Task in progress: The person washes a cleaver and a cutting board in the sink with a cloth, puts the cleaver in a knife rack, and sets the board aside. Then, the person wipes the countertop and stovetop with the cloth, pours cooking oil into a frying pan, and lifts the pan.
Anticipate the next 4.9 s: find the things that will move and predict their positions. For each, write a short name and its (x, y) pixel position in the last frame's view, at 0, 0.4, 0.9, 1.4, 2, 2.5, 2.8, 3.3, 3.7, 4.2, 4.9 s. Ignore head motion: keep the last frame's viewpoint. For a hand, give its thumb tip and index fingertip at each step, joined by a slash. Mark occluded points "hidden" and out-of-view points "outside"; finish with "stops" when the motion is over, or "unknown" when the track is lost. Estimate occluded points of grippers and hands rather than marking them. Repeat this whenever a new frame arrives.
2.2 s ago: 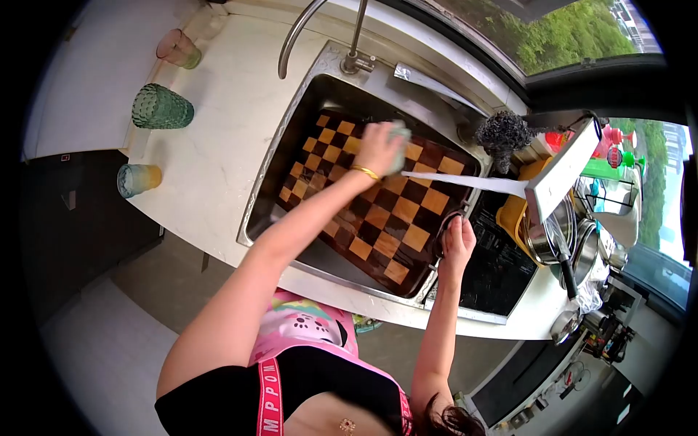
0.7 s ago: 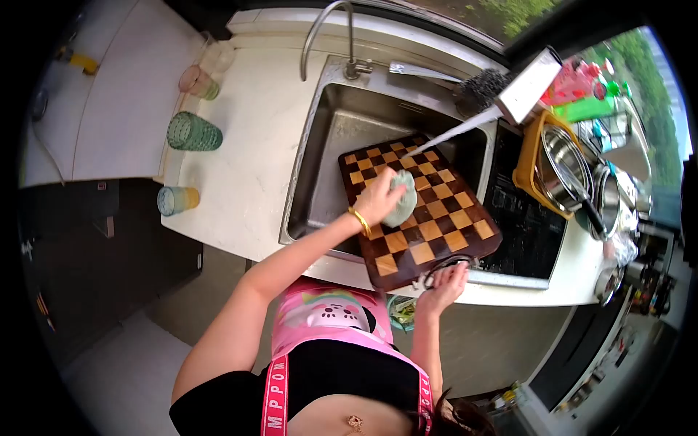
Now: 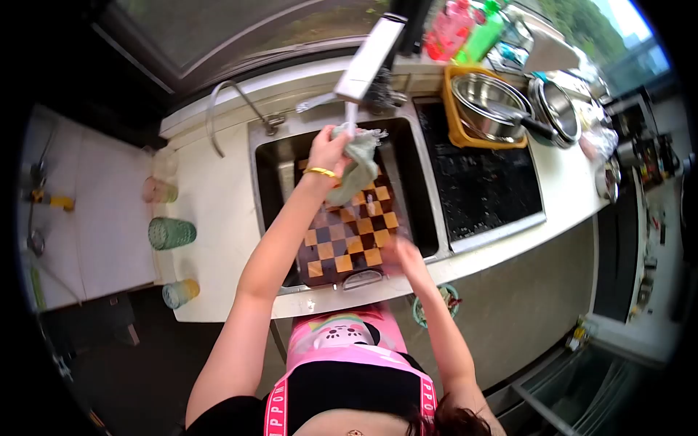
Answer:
checkered wooden cutting board: (347, 227) (347, 227) (347, 227) (347, 227) (347, 227) (347, 227) (347, 227) (347, 227) (347, 227) (347, 227) (330, 239)
pale green cloth: (358, 163) (336, 150) (341, 129) (348, 186) (354, 233) (357, 230) (358, 223) (344, 226) (332, 252) (292, 245) (261, 238)
left hand: (349, 129)/(349, 127) (317, 123)/(306, 127) (358, 119)/(345, 106) (343, 173)/(349, 182) (329, 207)/(346, 219) (353, 196)/(352, 198) (333, 237)/(321, 227) (323, 238)/(315, 236) (289, 230)/(314, 238) (270, 226)/(292, 221) (243, 224)/(262, 219)
right hand: (394, 242)/(387, 242) (357, 117)/(345, 128) (362, 111)/(340, 114) (357, 183)/(338, 190) (403, 94)/(406, 83) (361, 237)/(355, 229) (399, 221)/(397, 218) (366, 201)/(362, 225) (358, 203)/(351, 224) (311, 297)/(310, 288) (344, 274)/(354, 285)

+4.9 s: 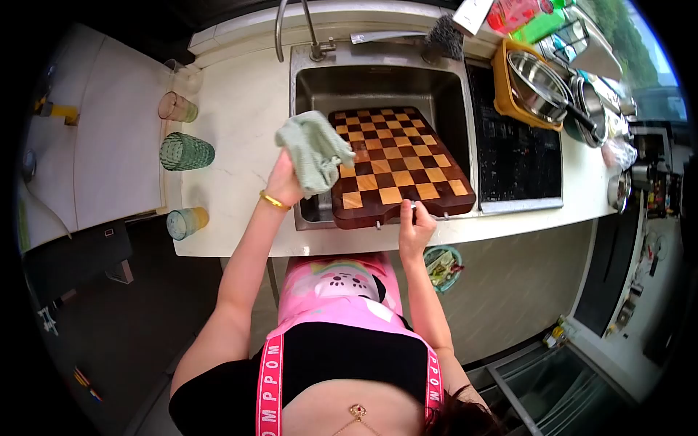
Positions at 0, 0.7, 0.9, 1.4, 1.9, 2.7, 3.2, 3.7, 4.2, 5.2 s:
checkered wooden cutting board: (395, 161) (424, 205) (428, 217) (483, 209) (476, 266) (497, 404) (532, 411) (606, 354) (628, 320) (662, 238)
pale green cloth: (314, 150) (356, 157) (346, 175) (394, 105) (415, 185) (446, 326) (514, 352) (604, 311) (628, 292) (665, 224)
left hand: (295, 133)/(320, 129) (342, 173)/(352, 167) (351, 176)/(356, 184) (391, 101)/(408, 105) (404, 186)/(391, 190) (456, 331)/(449, 334) (518, 356)/(513, 356) (604, 313)/(603, 313) (629, 292)/(628, 291) (665, 226)/(666, 221)
right hand: (406, 200)/(410, 215) (510, 223)/(509, 243) (519, 253)/(524, 270) (611, 327)/(588, 334) (631, 296)/(614, 311) (520, 430)/outside (536, 429)/(528, 434) (588, 377)/(587, 381) (611, 332)/(611, 335) (645, 240)/(645, 241)

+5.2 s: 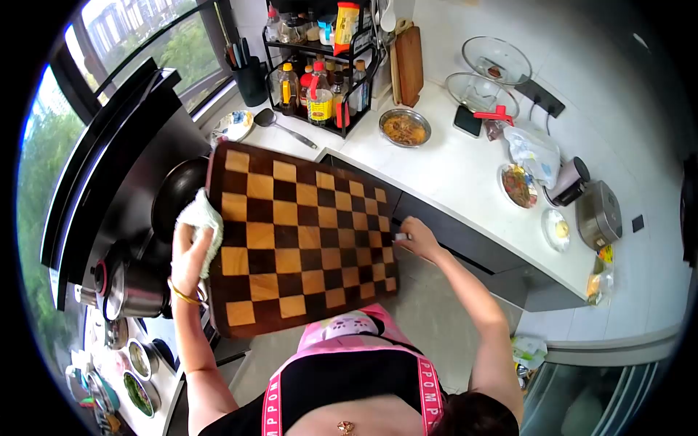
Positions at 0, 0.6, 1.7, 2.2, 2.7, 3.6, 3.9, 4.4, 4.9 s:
checkered wooden cutting board: (303, 238) (382, 17) (443, 21) (425, 40) (428, 67) (423, 252) hidden hidden hidden
pale green cloth: (203, 227) (337, 35) (434, 15) (433, 16) (410, 16) (306, 434) outside outside (178, 432)
left hand: (208, 230)/(202, 208) (348, 44)/(338, 39) (436, 21)/(424, 16) (434, 22)/(420, 19) (412, 18)/(403, 27) outside/(307, 434) outside outside outside
right hand: (397, 243)/(405, 236) (375, 138)/(378, 137) (409, 115)/(409, 113) (408, 113)/(404, 107) (430, 127)/(429, 121) (307, 428)/(315, 429) outside outside (180, 434)/(179, 433)

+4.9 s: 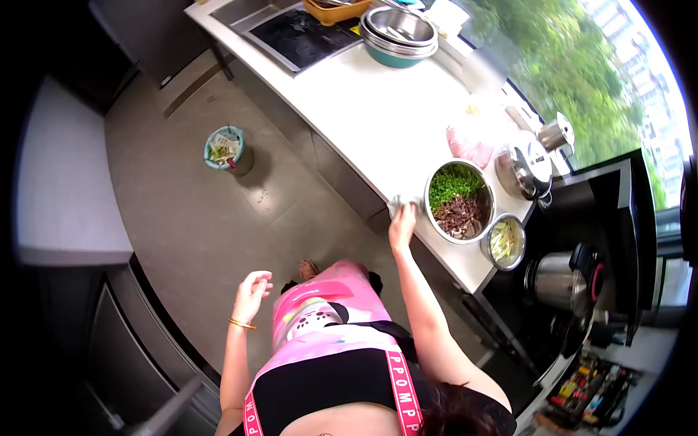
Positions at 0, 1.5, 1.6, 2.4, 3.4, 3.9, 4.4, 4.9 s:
pale green cloth: (405, 205) (426, 72) (443, 69) (351, 29) (367, 87) (320, 75) (259, 54) (234, 44)
left hand: (265, 280)/(269, 275) (275, 67)/(278, 70) (263, 73)/(265, 75) (259, 74)/(261, 77) (241, 95)/(245, 95) (230, 97)/(233, 98) (184, 147)/(187, 147) (118, 167)/(120, 167)
right hand: (400, 208)/(402, 205) (428, 80)/(431, 71) (442, 75)/(447, 69) (348, 35)/(350, 26) (364, 94)/(366, 90) (316, 80)/(320, 77) (262, 54)/(265, 49) (230, 46)/(235, 42)

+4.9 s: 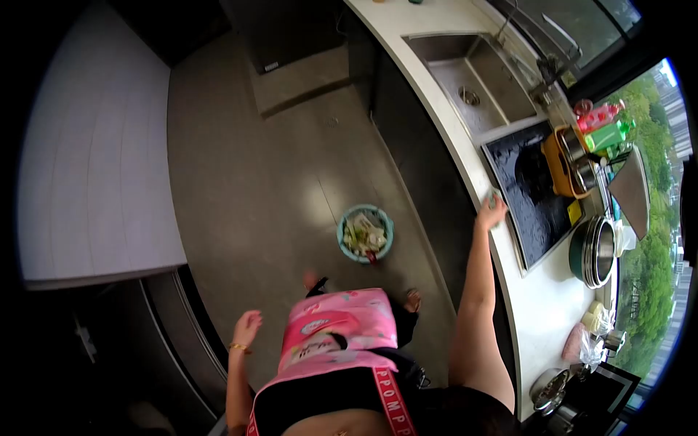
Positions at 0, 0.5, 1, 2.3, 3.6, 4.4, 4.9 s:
pale green cloth: (493, 201) (450, 125) (389, 29) (472, 7) (536, 117) (543, 113) (529, 80)
left hand: (258, 317)/(260, 312) (193, 219)/(196, 219) (227, 95)/(228, 100) (344, 19)/(343, 21) (445, 52)/(442, 56) (456, 49)/(452, 53) (440, 37)/(437, 41)
right hand: (486, 196)/(493, 194) (450, 122)/(453, 122) (389, 29)/(394, 27) (470, 11)/(469, 7) (530, 120)/(535, 115) (537, 115)/(543, 111) (550, 74)/(556, 68)

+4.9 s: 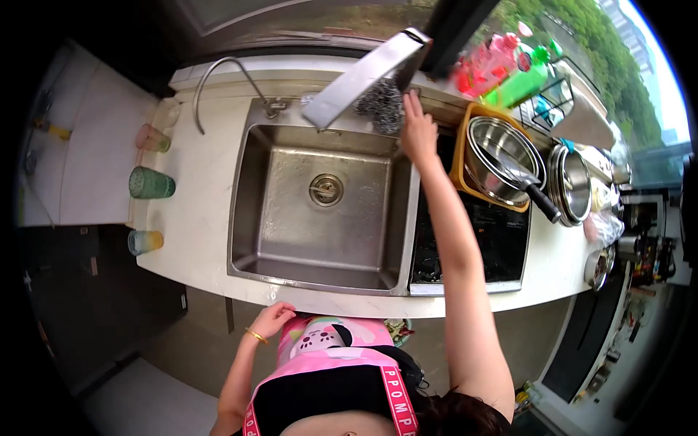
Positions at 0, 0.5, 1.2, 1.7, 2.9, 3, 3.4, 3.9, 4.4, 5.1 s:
pale green cloth: (401, 189) (340, 182) (353, 196) (317, 193) (337, 187) (349, 181) (314, 168) (308, 178) (265, 164) (364, 69)
metal faucet lever: (412, 105) (418, 125) (418, 125) (418, 125) (418, 125) (418, 125) hidden hidden hidden hidden
left hand: (290, 312)/(292, 309) (290, 285)/(293, 277) (324, 172)/(336, 147) (390, 231)/(374, 213) (317, 160)/(327, 151) (346, 175)/(349, 166) (360, 177)/(337, 185) (316, 180)/(317, 175) (255, 139)/(270, 148) (374, 89)/(387, 84)
right hand: (412, 124)/(410, 99) (356, 174)/(356, 168) (371, 151)/(350, 137) (355, 181)/(332, 162) (367, 180)/(362, 168) (372, 179)/(367, 180) (338, 153)/(321, 153) (323, 165)/(307, 186) (345, 229)/(345, 231) (362, 272)/(361, 271)

